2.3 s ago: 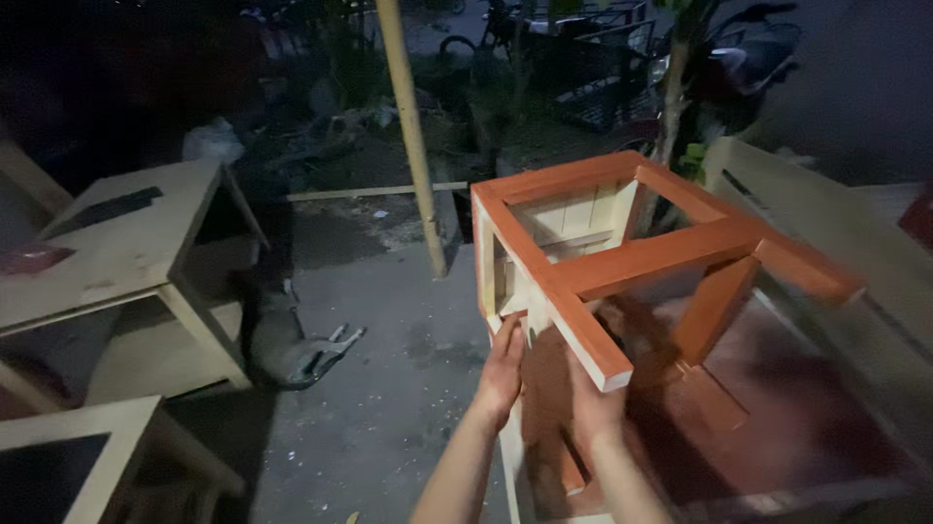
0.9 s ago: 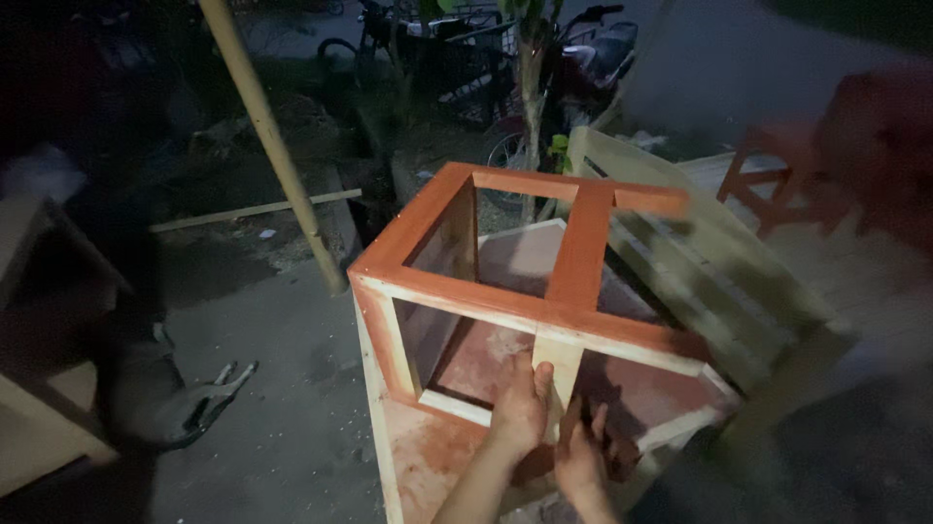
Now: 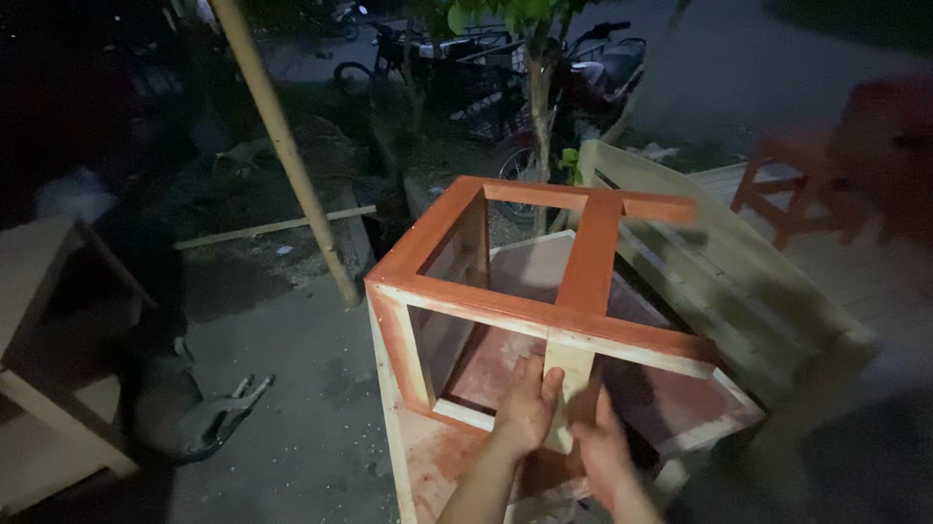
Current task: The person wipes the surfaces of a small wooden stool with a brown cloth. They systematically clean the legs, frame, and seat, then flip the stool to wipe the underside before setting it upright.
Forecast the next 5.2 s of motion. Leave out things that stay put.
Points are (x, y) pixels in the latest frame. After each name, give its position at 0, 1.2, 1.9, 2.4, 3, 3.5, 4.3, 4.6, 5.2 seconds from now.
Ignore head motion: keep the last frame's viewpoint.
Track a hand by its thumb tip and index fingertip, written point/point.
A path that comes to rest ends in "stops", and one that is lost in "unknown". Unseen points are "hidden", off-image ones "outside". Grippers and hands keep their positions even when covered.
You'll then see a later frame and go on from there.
small orange-stained wooden stool: (525, 306) (530, 319) (533, 318) (537, 320) (534, 327) (534, 329) (545, 321) stops
brown cloth: (601, 422) (613, 459) (617, 459) (619, 443) (611, 438) (599, 455) (656, 385) (722, 382) (684, 244)
left hand: (559, 371)/(550, 367) (554, 391)/(551, 394) (558, 384)/(557, 385) (556, 379)/(557, 373) (551, 383)/(552, 382) (551, 383)/(549, 381) (608, 391)/(586, 365) (664, 352)/(643, 329) (608, 193)/(637, 174)
right hand: (570, 418)/(589, 380) (544, 461)/(569, 424) (558, 458)/(571, 420) (561, 407)/(595, 362) (563, 401)/(582, 368) (560, 446)/(570, 409) (714, 344)/(672, 331) (824, 283)/(765, 265) (823, 126)/(744, 117)

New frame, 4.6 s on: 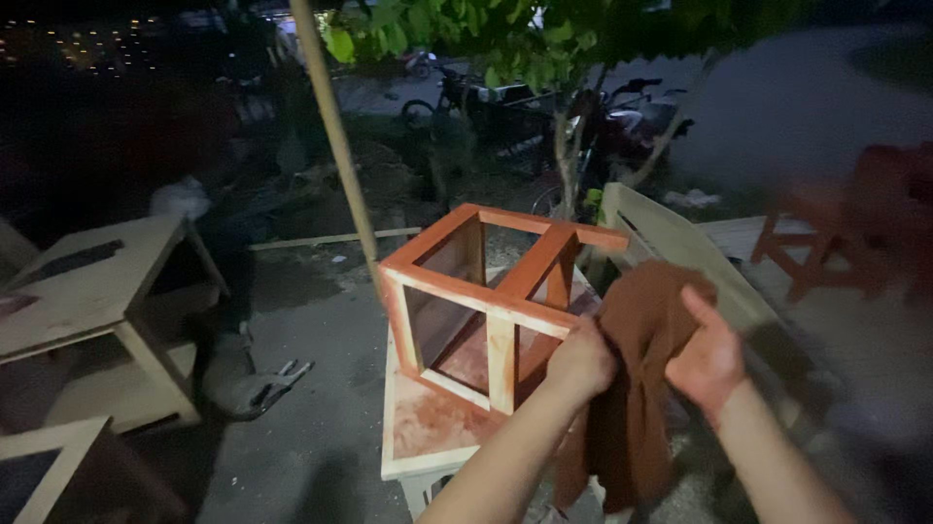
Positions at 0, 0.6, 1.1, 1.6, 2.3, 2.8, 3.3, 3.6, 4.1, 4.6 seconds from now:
small orange-stained wooden stool: (493, 306) (493, 306) (493, 306) (493, 306) (496, 284) (499, 274) stops
brown cloth: (630, 371) (598, 259) (504, 240) (497, 270) (504, 270) (497, 273) (485, 283) (523, 264) (531, 270) (490, 287)
left hand: (599, 349)/(587, 331) (547, 218)/(573, 206) (478, 198)/(483, 200) (464, 228)/(481, 226) (487, 244)/(493, 239) (505, 267)/(511, 263) (483, 244)/(489, 243) (532, 253)/(540, 253) (532, 272)/(537, 273) (490, 246)/(495, 241)
right hand: (689, 292)/(657, 278) (684, 177)/(637, 169) (559, 167)/(534, 170) (530, 204)/(533, 203) (548, 210)/(541, 219) (558, 196)/(541, 213) (559, 200)/(547, 210) (560, 203)/(552, 206) (556, 209)/(552, 207) (571, 198)/(561, 211)

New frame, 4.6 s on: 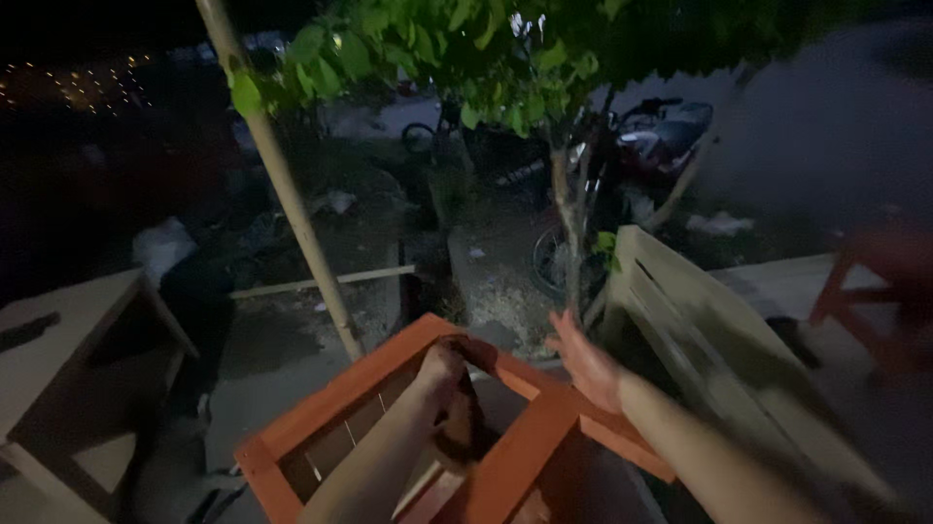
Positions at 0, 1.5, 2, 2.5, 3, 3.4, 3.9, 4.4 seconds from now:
small orange-stained wooden stool: (459, 437) (450, 451) (450, 451) (450, 451) (450, 451) (455, 468) (455, 459) (465, 459)
brown cloth: (461, 410) (469, 305) (555, 368) (595, 373) (721, 453) (577, 395) (625, 409) (678, 437)
left hand: (461, 353)/(469, 342) (399, 310)/(423, 302) (428, 366)/(438, 361) (423, 395)/(440, 385) (366, 420)/(376, 399) (307, 441)/(321, 406) (274, 437)/(337, 402) (319, 471)/(354, 426)
right hand: (564, 314)/(553, 315) (508, 278)/(533, 260) (553, 332)/(552, 307) (587, 370)/(597, 341) (689, 422)/(700, 408) (583, 404)/(590, 373) (631, 411)/(624, 372) (672, 408)/(686, 362)

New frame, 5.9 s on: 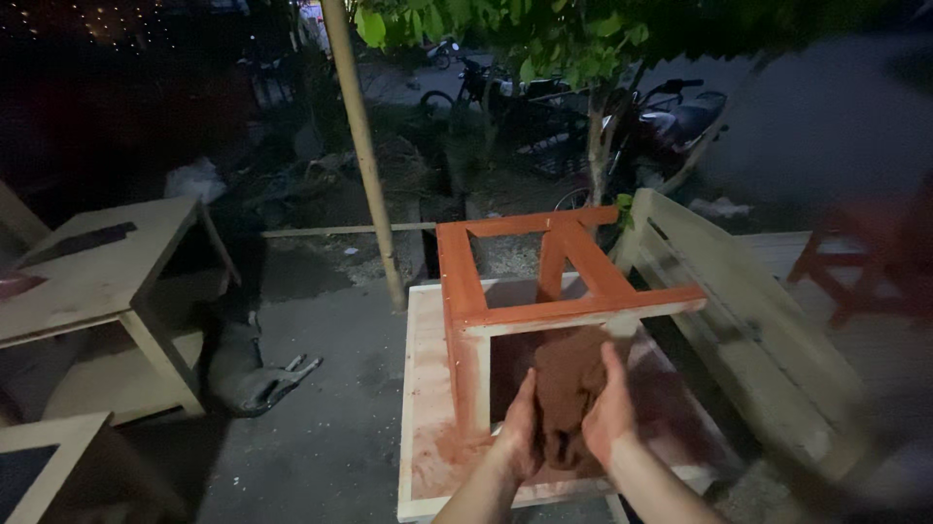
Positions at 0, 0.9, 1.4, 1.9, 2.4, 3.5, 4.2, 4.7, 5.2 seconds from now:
small orange-stained wooden stool: (536, 306) (535, 319) (526, 309) (506, 282) (497, 289) (481, 301) (485, 290) (493, 305) (498, 290)
brown cloth: (569, 390) (582, 416) (597, 342) (571, 298) (555, 236) (536, 267) (506, 234) (549, 281) (502, 253)
left hand: (533, 371)/(571, 379) (505, 403)/(504, 384) (493, 365)/(483, 353) (465, 321)/(463, 312) (456, 283)/(460, 287) (429, 282)/(411, 259) (436, 287)/(416, 261) (434, 286)/(423, 263) (470, 240)/(468, 232)
right hand: (611, 348)/(584, 345) (585, 404)/(585, 374) (600, 323)/(603, 289) (580, 278)/(595, 258) (570, 201)/(582, 198) (540, 280)/(528, 264) (506, 242)/(504, 224) (559, 294)/(545, 279) (491, 236)/(481, 195)

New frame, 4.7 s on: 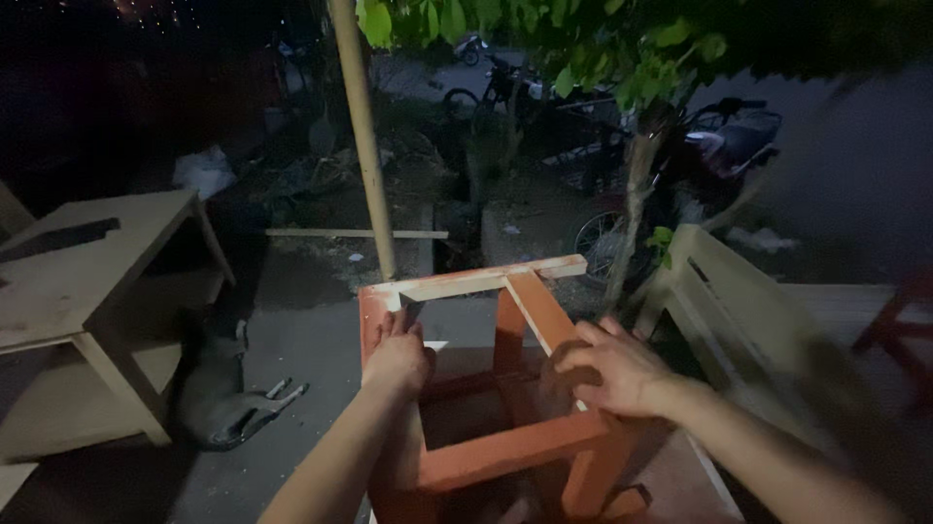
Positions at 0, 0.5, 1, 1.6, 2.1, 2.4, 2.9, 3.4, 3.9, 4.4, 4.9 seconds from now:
brown cloth: (569, 376) (510, 333) (472, 341) (491, 342) (485, 340) (486, 364) (535, 400) (506, 418) (546, 416) (499, 381) (514, 410)
left hand: (425, 353)/(414, 321) (471, 312)/(470, 298) (452, 321)/(437, 308) (449, 292)/(459, 283) (420, 284)/(423, 272) (418, 357)/(402, 327) (416, 373)/(401, 338) (418, 381)/(402, 343) (422, 383)/(407, 345) (480, 370)/(476, 330) (423, 358)/(416, 330)
right hand: (580, 397)/(563, 370) (498, 313)/(490, 255) (471, 302)/(476, 283) (501, 323)/(472, 285) (507, 315)/(520, 293) (488, 352)/(498, 324) (546, 397)/(528, 375) (482, 399)/(482, 385) (578, 396)/(545, 368) (511, 340)/(497, 335) (525, 395)/(536, 403)

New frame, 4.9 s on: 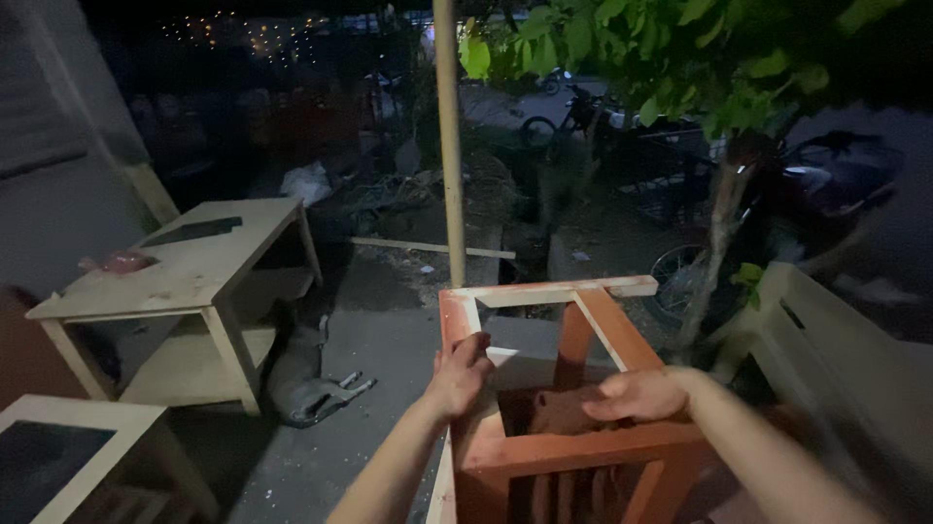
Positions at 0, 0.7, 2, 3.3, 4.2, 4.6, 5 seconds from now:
small orange-stained wooden stool: (566, 415) (571, 413) (581, 416) (583, 423) (568, 418) stops
brown cloth: (571, 425) (545, 441) (510, 440) (658, 447) (633, 398) (702, 287) (782, 351)
left hand: (489, 364)/(484, 338) (485, 363)/(484, 334) (499, 329)/(498, 322) (510, 361)/(517, 338) (492, 363)/(488, 334) (491, 367)/(495, 343) (492, 363)/(486, 332)
right hand: (583, 411)/(594, 423) outside/(611, 502) outside/(562, 482) outside/(707, 470) (675, 355)/(662, 363) (779, 259)/(774, 227) (832, 255)/(797, 268)

